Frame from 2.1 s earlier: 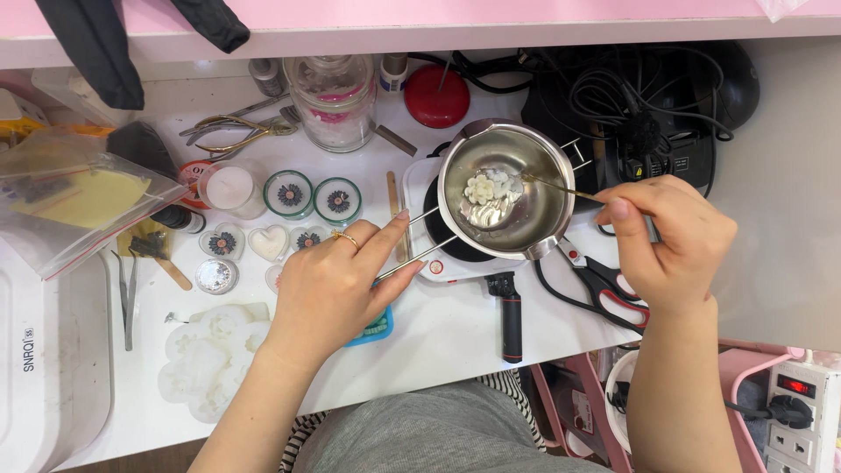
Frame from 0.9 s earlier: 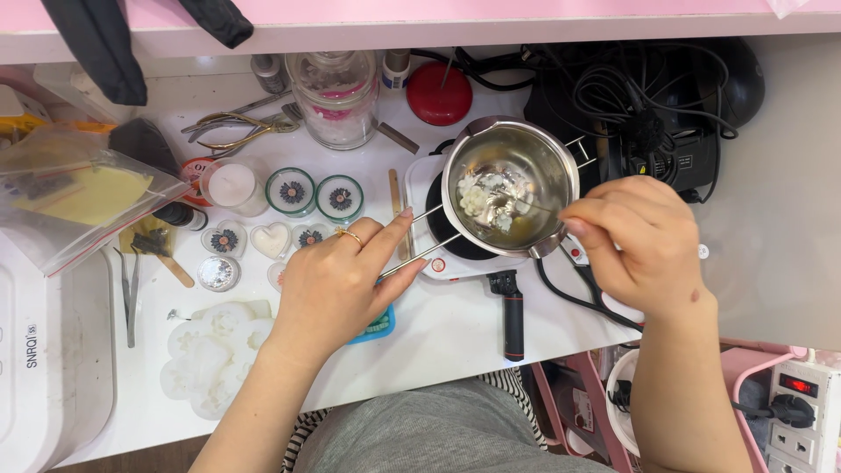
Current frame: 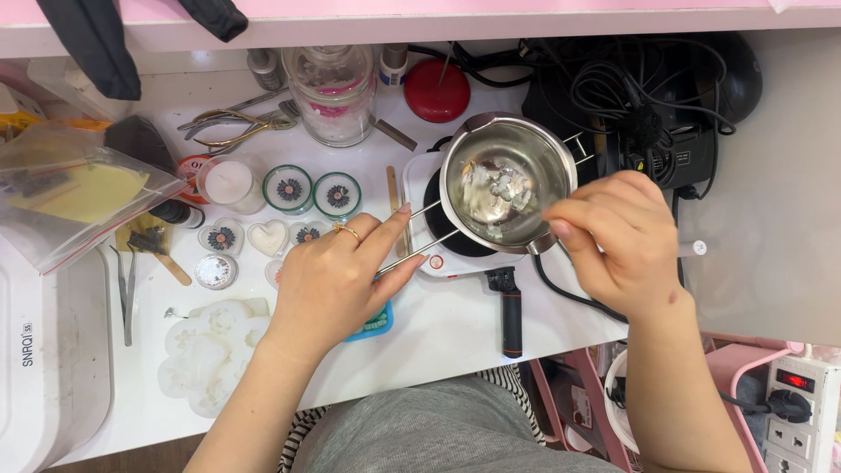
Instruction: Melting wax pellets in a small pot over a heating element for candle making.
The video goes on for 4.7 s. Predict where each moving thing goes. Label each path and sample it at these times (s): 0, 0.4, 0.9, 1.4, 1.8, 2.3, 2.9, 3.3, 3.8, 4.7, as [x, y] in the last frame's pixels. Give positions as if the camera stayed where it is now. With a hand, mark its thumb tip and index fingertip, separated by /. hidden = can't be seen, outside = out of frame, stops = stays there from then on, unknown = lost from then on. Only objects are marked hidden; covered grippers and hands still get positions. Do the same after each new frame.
thin gold stirring spoon: [530, 214] [547, 204] [527, 220] [531, 206] [528, 203] [569, 189] [579, 218] [584, 210] [595, 213] [574, 176]
right hand: [551, 216]/[555, 215] [560, 212]/[562, 211] [548, 216]/[551, 214] [549, 220]/[550, 216] [555, 216]/[558, 212] [618, 165]/[599, 174] [639, 197]/[620, 207] [641, 202]/[628, 203] [654, 176]/[639, 191] [609, 169]/[607, 179]

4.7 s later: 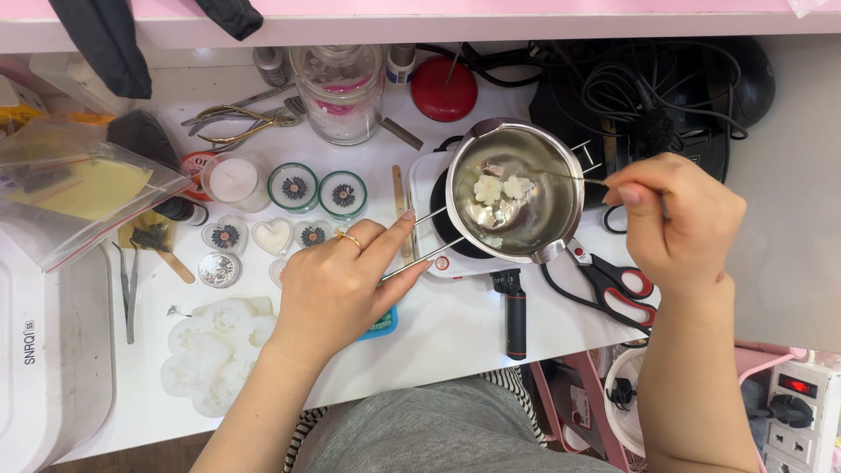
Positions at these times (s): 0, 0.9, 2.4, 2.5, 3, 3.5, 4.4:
thin gold stirring spoon: [582, 180] [582, 241] [607, 218] [621, 217] [551, 240] [549, 219] [562, 225]
left hand: [420, 268]/[408, 217] [420, 268]/[403, 223] [426, 272]/[408, 230] [422, 273]/[401, 229] stops
right hand: [619, 174]/[616, 184] [621, 225]/[613, 228] [680, 213]/[662, 219] [668, 209]/[653, 220] [578, 220]/[572, 221] [588, 210]/[582, 211] [594, 206]/[593, 208]

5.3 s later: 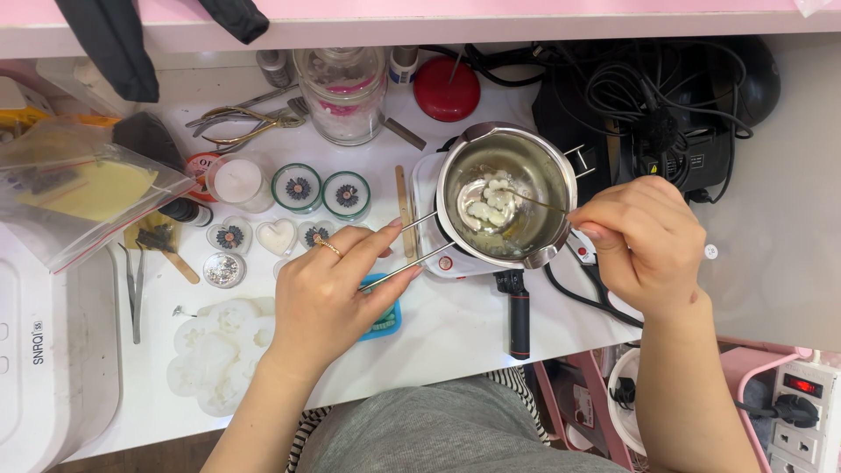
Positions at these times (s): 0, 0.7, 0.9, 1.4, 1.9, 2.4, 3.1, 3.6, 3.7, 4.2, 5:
thin gold stirring spoon: [547, 206] [556, 209] [555, 230] [561, 210] [565, 217] [540, 224] [538, 194] [534, 198] [534, 198] [527, 211] [524, 212]
right hand: [575, 213]/[580, 216] [607, 205]/[601, 211] [597, 211]/[587, 216] [610, 198]/[602, 206] [602, 209]/[596, 211] [573, 214]/[566, 211] [582, 203]/[575, 203] [582, 206]/[578, 210] [575, 207]/[574, 211] [558, 227]/[568, 225] [548, 224]/[556, 223]

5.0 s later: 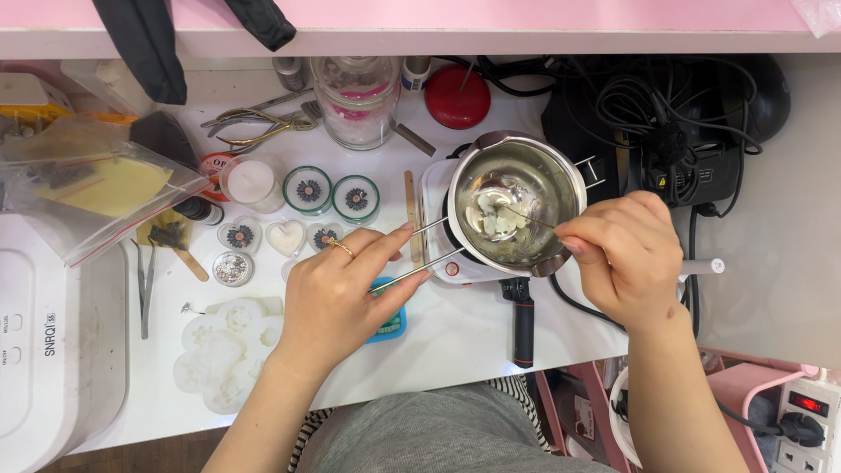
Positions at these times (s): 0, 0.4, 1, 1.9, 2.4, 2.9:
thin gold stirring spoon: [534, 221] [564, 226] [537, 229] [566, 206] [553, 203] [522, 200]
right hand: [557, 233]/[565, 233] [600, 226]/[601, 233] [564, 230]/[569, 231] [613, 202]/[604, 211] [595, 196]/[586, 205] [566, 216]/[566, 212]

